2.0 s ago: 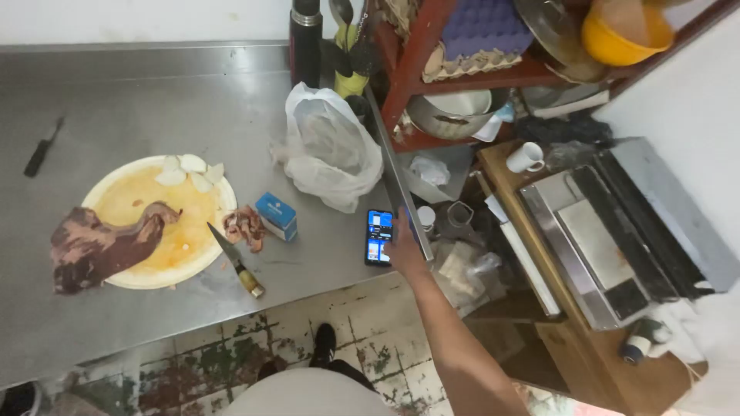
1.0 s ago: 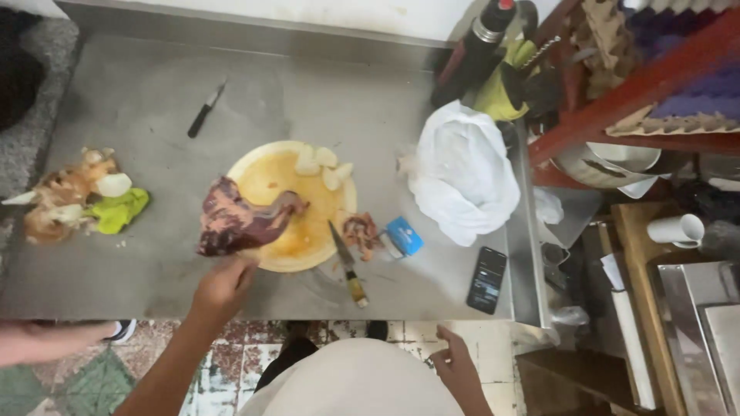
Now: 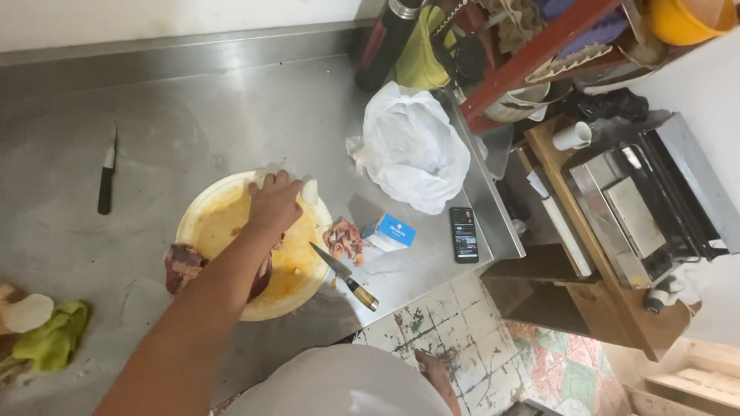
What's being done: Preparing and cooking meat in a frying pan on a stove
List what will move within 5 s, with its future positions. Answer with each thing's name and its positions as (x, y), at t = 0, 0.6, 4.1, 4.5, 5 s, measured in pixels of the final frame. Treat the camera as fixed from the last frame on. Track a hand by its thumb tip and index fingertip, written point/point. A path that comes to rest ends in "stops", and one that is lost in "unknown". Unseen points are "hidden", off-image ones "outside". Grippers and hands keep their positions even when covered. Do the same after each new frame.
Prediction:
handful of onion wedges: (267, 193) (267, 193) (267, 193) (264, 199) (255, 201)
left hand: (293, 206)/(300, 187) (305, 273)/(305, 273) (290, 215)/(263, 178) (274, 214)/(272, 192) (259, 215)/(259, 195)
right hand: (413, 372)/(416, 347) (355, 301)/(357, 273) (441, 349)/(437, 355) (437, 338)/(431, 343) (433, 333)/(432, 339)

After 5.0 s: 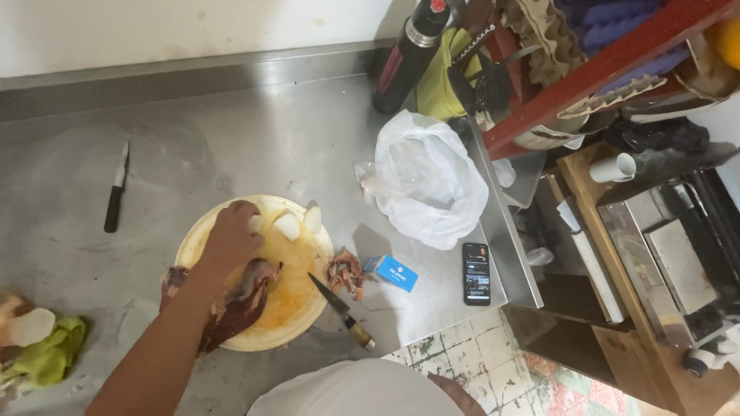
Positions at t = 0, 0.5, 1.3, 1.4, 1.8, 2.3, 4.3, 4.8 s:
handful of onion wedges: (252, 224) (243, 204) (441, 344) (444, 349) (414, 338) (391, 325) outside outside
handful of onion wedges: (294, 225) (294, 225) (294, 225) (294, 225) (297, 224) (289, 230) outside outside
left hand: (255, 239)/(258, 217) (249, 219)/(252, 194) (248, 245)/(245, 221) (245, 249)/(243, 224) (280, 231)/(294, 211) (275, 239)/(288, 219) outside outside
right hand: (431, 372)/(430, 376) (431, 377)/(427, 376) (454, 338)/(439, 324) (456, 343)/(443, 329) (396, 341)/(407, 325) (382, 331)/(383, 321) outside unknown

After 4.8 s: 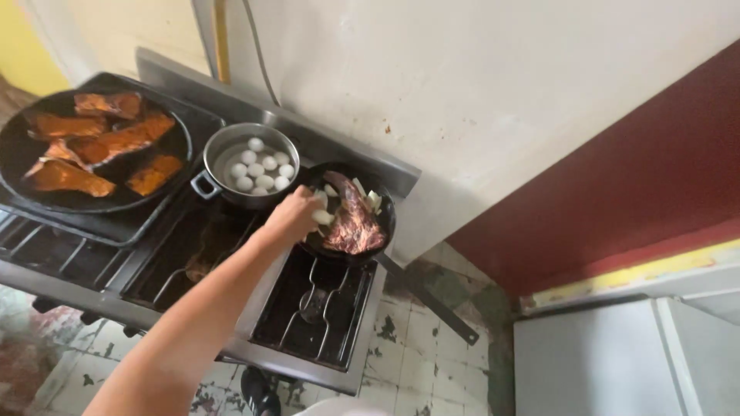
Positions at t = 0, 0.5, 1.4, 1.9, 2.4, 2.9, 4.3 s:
handful of onion wedges: outside (426, 408) (389, 199) (337, 211) (344, 189) (412, 296) (385, 281)
handful of onion wedges: (320, 210) (326, 200) (322, 200) (322, 200) (322, 200) (328, 197) (320, 196)
left hand: (313, 227)/(321, 214) (325, 216)/(331, 207) (272, 268)/(283, 265) (245, 313)/(256, 312) (254, 286)/(262, 284) (326, 199)/(326, 198) (384, 276)/(388, 259)

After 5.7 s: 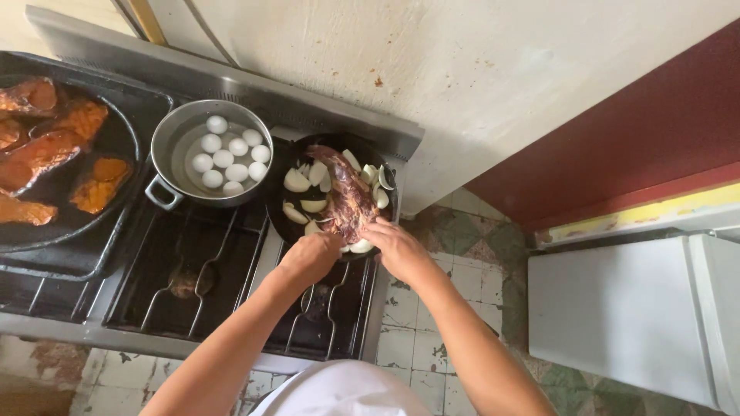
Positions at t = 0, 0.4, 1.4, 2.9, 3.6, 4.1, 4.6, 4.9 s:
left hand: (338, 254)/(338, 247) (322, 246)/(341, 233) unknown
right hand: (377, 256)/(364, 235) (408, 333)/(398, 311) unknown

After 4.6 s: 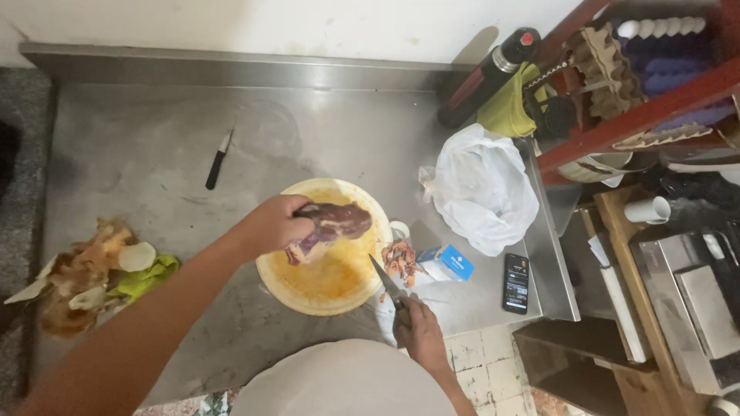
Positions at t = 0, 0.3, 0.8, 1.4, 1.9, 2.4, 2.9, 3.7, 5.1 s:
raw beef cut: (326, 225) (319, 242) (315, 239) (317, 242) (321, 238) (325, 237) (321, 235) stops
large knife with yellowish handle: (391, 289) (391, 291) (391, 290) (378, 292) (324, 277) (312, 271) (287, 281) (327, 289) (386, 294)
left hand: (308, 228)/(312, 229) (282, 239)/(285, 226) (292, 266)/(288, 258) (284, 263)/(283, 263) (281, 254)/(281, 252) (282, 258)/(282, 260) (277, 255)/(280, 258) (261, 239)/(264, 233) (299, 296)/(308, 284)
right hand: (403, 330)/(403, 299) (401, 329)/(403, 298) (402, 325)/(403, 299) (388, 319)/(383, 309) (341, 303)/(337, 296) (327, 297)/(321, 288) (277, 301)/(272, 296) (322, 317)/(321, 306) (396, 323)/(392, 319)

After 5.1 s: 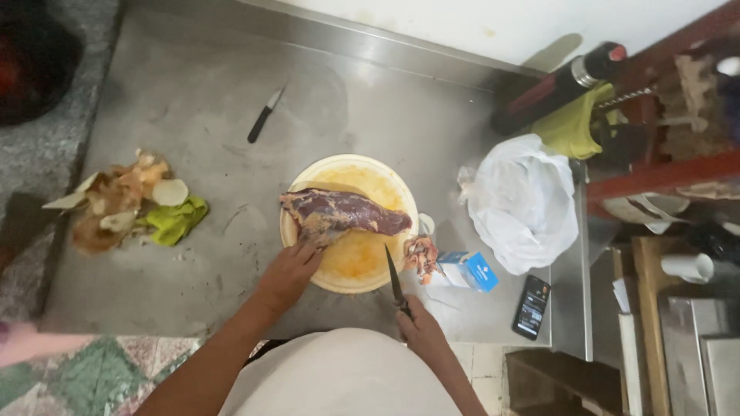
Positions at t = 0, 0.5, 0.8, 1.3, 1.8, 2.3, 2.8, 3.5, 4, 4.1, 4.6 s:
raw beef cut: (340, 214) (337, 213) (330, 208) (328, 206) (331, 203) (329, 204) (333, 208) stops
large knife with yellowish handle: (395, 283) (352, 244) (330, 237) (330, 236) (328, 233) (329, 229) (336, 232) (333, 240) (348, 231) (364, 234) (335, 239)
left hand: (309, 265)/(321, 255) (330, 260)/(333, 246) (329, 257)/(330, 244) (327, 251)/(328, 245) (328, 249)/(330, 242) (325, 247)/(327, 242) (324, 248)/(324, 244) (331, 262)/(324, 257) (322, 244)/(318, 241) (323, 245)/(318, 243) (326, 254)/(324, 253)
right hand: (399, 314)/(396, 309) (380, 266)/(359, 240) (354, 243)/(332, 235) (360, 238)/(335, 233) (358, 237)/(337, 231) (363, 236)/(342, 229) (375, 238)/(355, 232) (365, 246)/(341, 237) (384, 241)/(365, 234) (410, 244)/(384, 234) (365, 253)/(336, 239)

